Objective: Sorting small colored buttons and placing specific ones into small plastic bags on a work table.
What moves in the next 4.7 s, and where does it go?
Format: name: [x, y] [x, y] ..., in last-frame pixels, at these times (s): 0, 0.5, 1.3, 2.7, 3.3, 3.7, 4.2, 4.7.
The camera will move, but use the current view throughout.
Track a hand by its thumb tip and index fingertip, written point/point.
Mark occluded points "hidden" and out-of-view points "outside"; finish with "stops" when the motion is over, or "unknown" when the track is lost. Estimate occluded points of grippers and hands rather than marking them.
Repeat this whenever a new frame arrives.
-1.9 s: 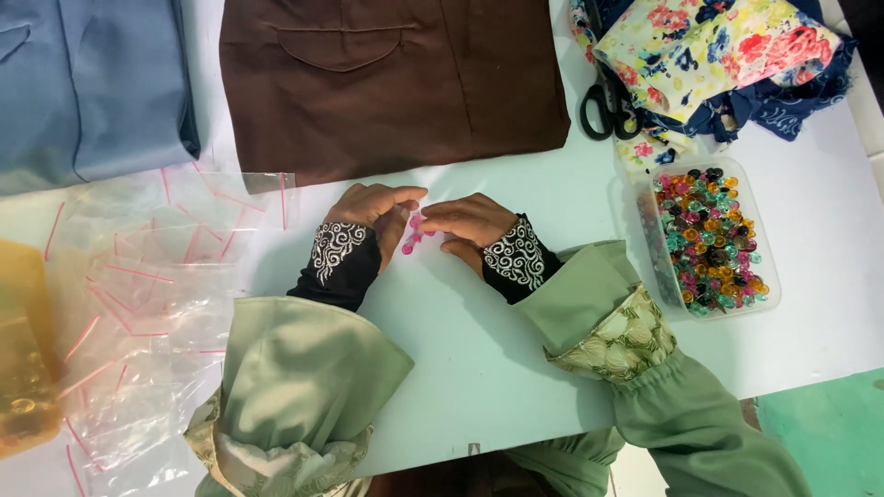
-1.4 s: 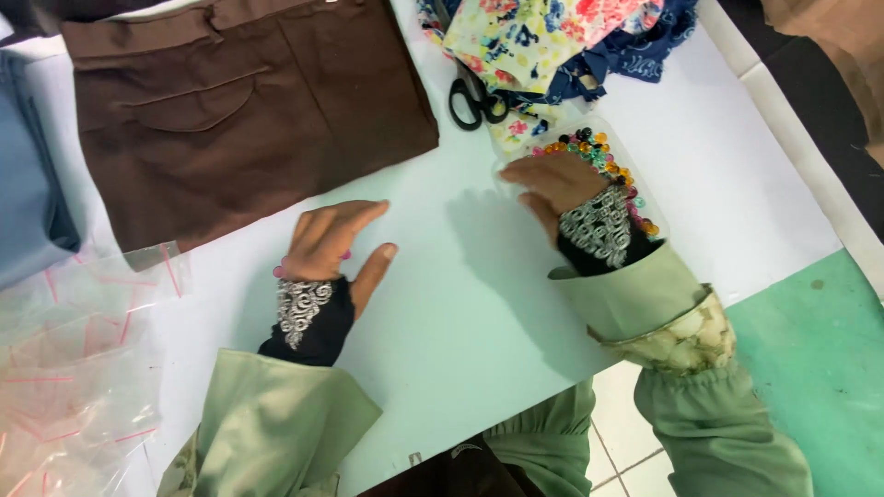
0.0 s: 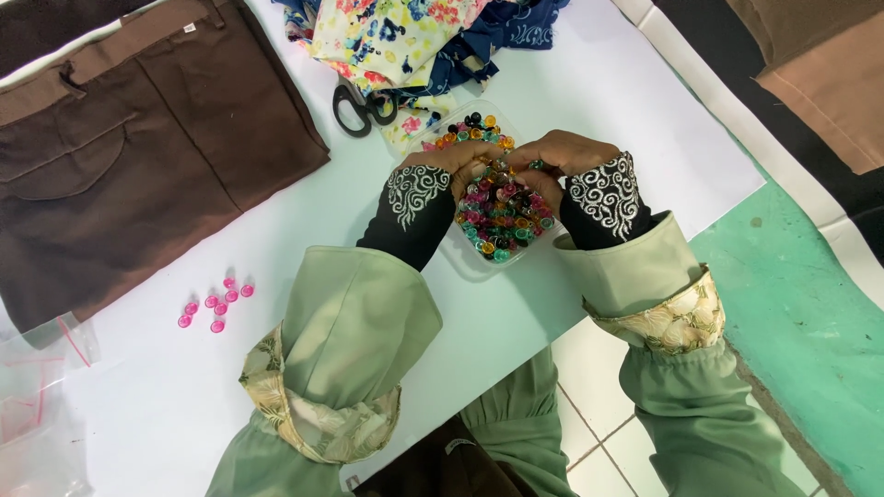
left hand: [487, 147]/[484, 140] [495, 157]/[498, 148] [507, 189]/[494, 198] [202, 325]/[196, 304] [234, 336]/[173, 283] [237, 336]/[177, 282] [315, 290]/[302, 257] [492, 212]/[486, 212]
right hand: [525, 189]/[510, 165] [464, 199]/[459, 195] [524, 170]/[520, 155] [283, 277]/[267, 277] [266, 281]/[245, 279] [262, 279]/[245, 276] [415, 224]/[396, 210] [515, 195]/[507, 178]

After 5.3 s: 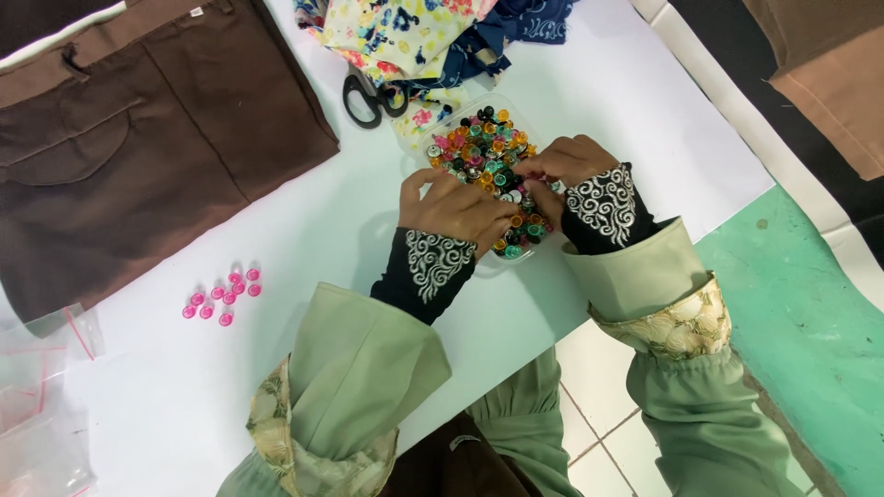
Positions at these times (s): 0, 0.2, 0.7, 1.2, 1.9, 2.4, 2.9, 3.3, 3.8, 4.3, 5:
bunch of pink buttons: [224, 295] [224, 295] [224, 295] [232, 291] [232, 295] [231, 295] [237, 294] [249, 288] [238, 298] [235, 295] [261, 273]
left hand: [511, 227]/[510, 211] [419, 238]/[420, 225] [252, 302]/[243, 289] [229, 302]/[200, 272] [151, 293]/[149, 265] [148, 293]/[148, 269] [152, 291]/[150, 266] [149, 293]/[147, 266] [150, 293]/[149, 267] [148, 291]/[147, 266] [201, 293]/[205, 283]
right hand: [526, 180]/[519, 171] [502, 169]/[511, 167] [283, 281]/[278, 276] [276, 278]/[260, 268] [260, 265]/[257, 261] [233, 307]/[245, 302] [243, 285]/[248, 280] [244, 288]/[221, 273] [230, 300]/[216, 292] [221, 315]/[211, 315] [237, 254]/[219, 251]

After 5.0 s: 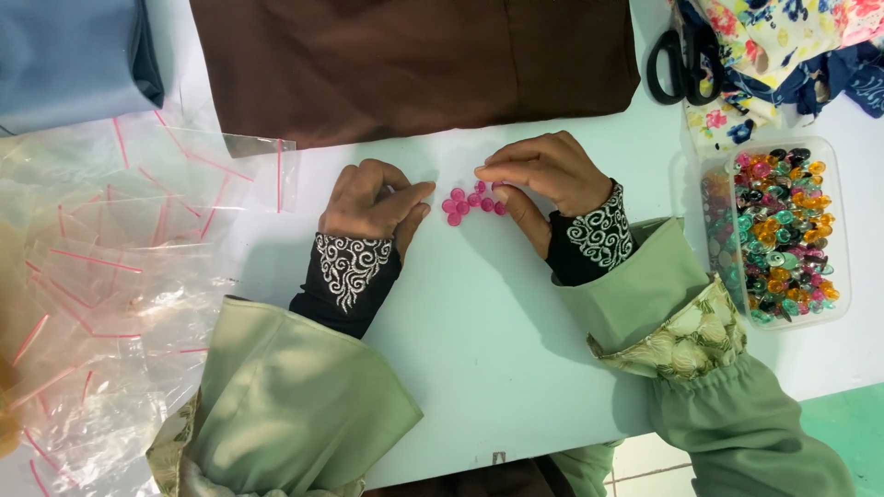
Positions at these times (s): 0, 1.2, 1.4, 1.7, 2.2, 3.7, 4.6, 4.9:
small clear zip bag with red strip: [250, 171] [250, 171] [250, 171] [250, 171] hidden [432, 212] [413, 236] [420, 232]
left hand: [414, 197]/[427, 189] [467, 228]/[474, 191] [466, 227]/[474, 192] [453, 228]/[459, 188] [240, 138]/[236, 149] [392, 185]/[416, 192] [447, 219]/[440, 179] [442, 221]/[440, 174]
right hand: [496, 180]/[481, 168] [776, 179]/[757, 159] [698, 177]/[696, 155] [515, 201]/[498, 176] [347, 167]/[324, 111] [462, 216]/[463, 195] [431, 263]/[436, 248] [432, 245]/[432, 245]

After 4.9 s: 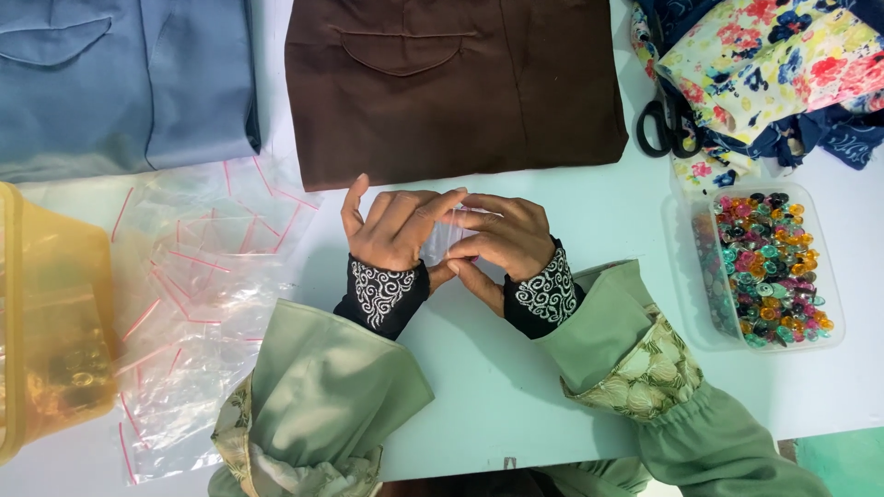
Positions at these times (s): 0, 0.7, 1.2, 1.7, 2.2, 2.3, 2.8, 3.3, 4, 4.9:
small clear zip bag with red strip: [442, 237] [444, 232] [421, 208] [426, 212] [447, 226] [457, 233] [437, 215] [453, 229] [444, 221] [453, 239]
left hand: [460, 237]/[459, 195] [453, 227]/[454, 196] [447, 220]/[429, 175] [453, 229]/[434, 182] [471, 246]/[456, 196] [483, 250]/[469, 204] [460, 235]/[445, 185] [467, 232]/[456, 181] [464, 243]/[447, 188] [483, 258]/[470, 201]
right hand: [452, 253]/[452, 253] [460, 246]/[439, 241] [510, 208]/[491, 179] [485, 216]/[480, 212] [510, 203]/[502, 193] [493, 226]/[489, 218] [494, 213]/[485, 211] [495, 210]/[486, 216] [482, 205]/[470, 202] [500, 225]/[482, 217]

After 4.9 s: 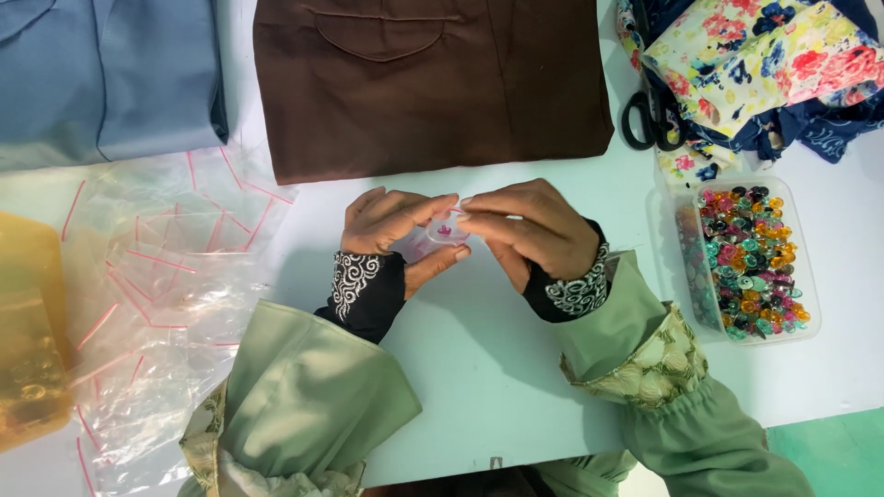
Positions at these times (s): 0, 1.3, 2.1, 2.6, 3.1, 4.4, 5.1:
small clear zip bag with red strip: [437, 233] [424, 216] [436, 233] [446, 234] [445, 227] [441, 245] [470, 214]
bunch of pink buttons: [445, 231] [432, 216] [444, 229] [441, 254] [445, 239] [434, 270] [465, 246]
left hand: [467, 253]/[454, 194] [446, 233]/[428, 177] [465, 258]/[453, 197] [453, 229]/[434, 202] [431, 225]/[441, 218] [457, 233]/[438, 217] [458, 229]/[451, 219]
right hand: [485, 218]/[467, 211] [470, 226]/[464, 230] [454, 244]/[456, 229] [474, 209]/[472, 201] [463, 215]/[464, 207] [438, 236]/[444, 246] [471, 209]/[466, 209]

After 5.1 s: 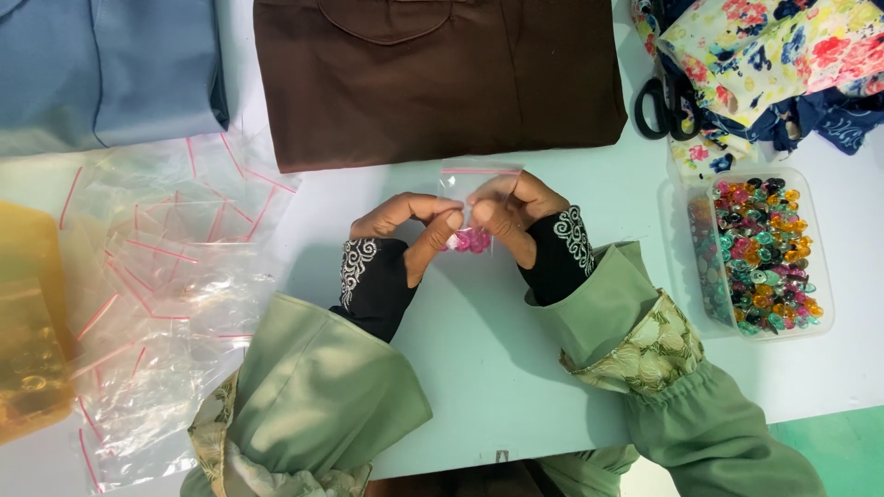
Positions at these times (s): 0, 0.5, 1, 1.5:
small clear zip bag with red strip: [477, 207] [466, 172] [480, 189] [473, 191]
bunch of pink buttons: [471, 240] [448, 207] [469, 224] [457, 226]
left hand: [464, 223]/[457, 212] [481, 242]/[470, 188] [443, 236]/[471, 211] [441, 209]/[453, 198]
right hand: [477, 203]/[472, 202] [485, 194]/[465, 197] [509, 179]/[513, 170] [465, 214]/[467, 212]

